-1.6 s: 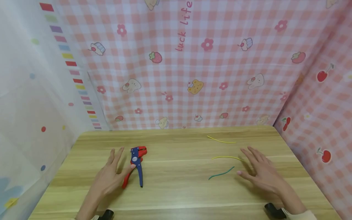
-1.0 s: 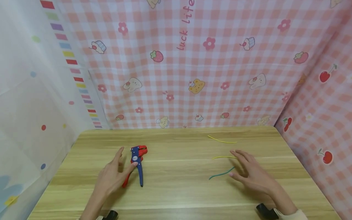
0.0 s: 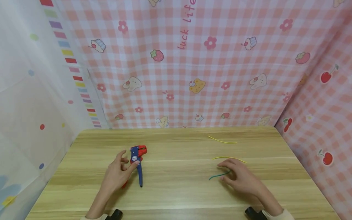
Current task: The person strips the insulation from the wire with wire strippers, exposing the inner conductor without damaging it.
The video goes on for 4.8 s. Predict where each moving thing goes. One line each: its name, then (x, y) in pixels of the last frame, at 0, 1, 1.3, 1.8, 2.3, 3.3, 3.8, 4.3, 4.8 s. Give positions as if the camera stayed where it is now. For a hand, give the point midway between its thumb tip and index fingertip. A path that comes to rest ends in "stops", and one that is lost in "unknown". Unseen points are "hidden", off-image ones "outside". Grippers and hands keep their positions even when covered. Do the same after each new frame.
red and blue wire stripper: (136, 161) (136, 161) (136, 161) (136, 161) (136, 161) (141, 160) (140, 160) (145, 160) (146, 160)
green wire: (222, 175) (220, 174) (220, 175) (219, 175) (218, 175) (219, 166) (219, 165) (219, 163) (218, 160)
left hand: (133, 153) (139, 161) (139, 162) (138, 162) (139, 163) (146, 161) (149, 159) (153, 158) (157, 163)
right hand: (216, 169) (216, 172) (217, 172) (216, 172) (216, 171) (216, 164) stops

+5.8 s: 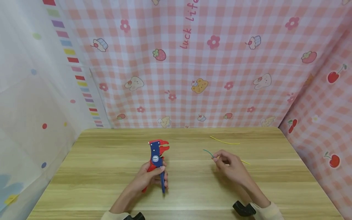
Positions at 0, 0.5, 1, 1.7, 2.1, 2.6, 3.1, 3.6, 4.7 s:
red and blue wire stripper: (156, 161) (161, 162) (165, 163) (168, 162) (171, 163) (172, 165) (173, 166) stops
green wire: (213, 156) (210, 155) (207, 154) (203, 152) (201, 150) (200, 152) (198, 153) stops
left hand: (166, 163) (170, 165) (173, 167) (177, 166) (179, 166) (181, 169) (183, 170) (183, 171) (183, 174)
right hand: (211, 156) (208, 155) (206, 154) (202, 152) (200, 150) (199, 152) (197, 154) stops

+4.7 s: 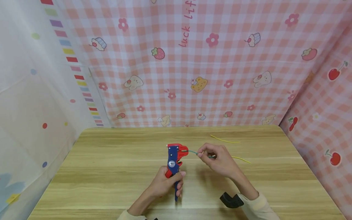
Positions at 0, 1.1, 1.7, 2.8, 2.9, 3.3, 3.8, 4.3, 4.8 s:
green wire: (197, 153) (197, 154) (199, 153) (201, 153) (201, 153) (200, 152) (201, 151) (203, 151) (206, 154)
right hand: (196, 154) (196, 154) (198, 153) (200, 151) (199, 152) (198, 151) (200, 150) (202, 151) (204, 154)

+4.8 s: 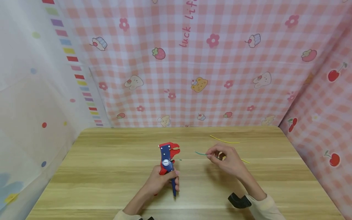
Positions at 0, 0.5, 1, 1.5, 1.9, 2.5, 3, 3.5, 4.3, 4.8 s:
red and blue wire stripper: (167, 166) (163, 165) (160, 165) stops
green wire: (206, 155) (211, 156) (214, 159) (219, 161) (223, 164) (228, 167) stops
yellow wire: (244, 161) (244, 161) (244, 161) (244, 161) (244, 161) (244, 161) (244, 161) (244, 161) (244, 161) (229, 158)
left hand: (178, 170) (174, 168) (171, 168) stops
right hand: (204, 154) (209, 155) (212, 158) (217, 160) (221, 163) (225, 165) (225, 165) (225, 158) stops

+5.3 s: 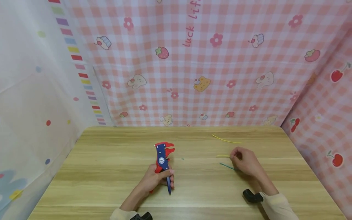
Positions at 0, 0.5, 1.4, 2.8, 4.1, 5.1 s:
red and blue wire stripper: (162, 164) (163, 164) (166, 162) (173, 161) (178, 161) (180, 164)
yellow wire: (231, 156) (232, 153) (226, 151) (216, 148) stops
left hand: (173, 167) (174, 168) (176, 166) (183, 166) (189, 167) (191, 169)
right hand: (228, 154) (228, 151) (222, 150) (212, 148) (207, 147) (204, 147)

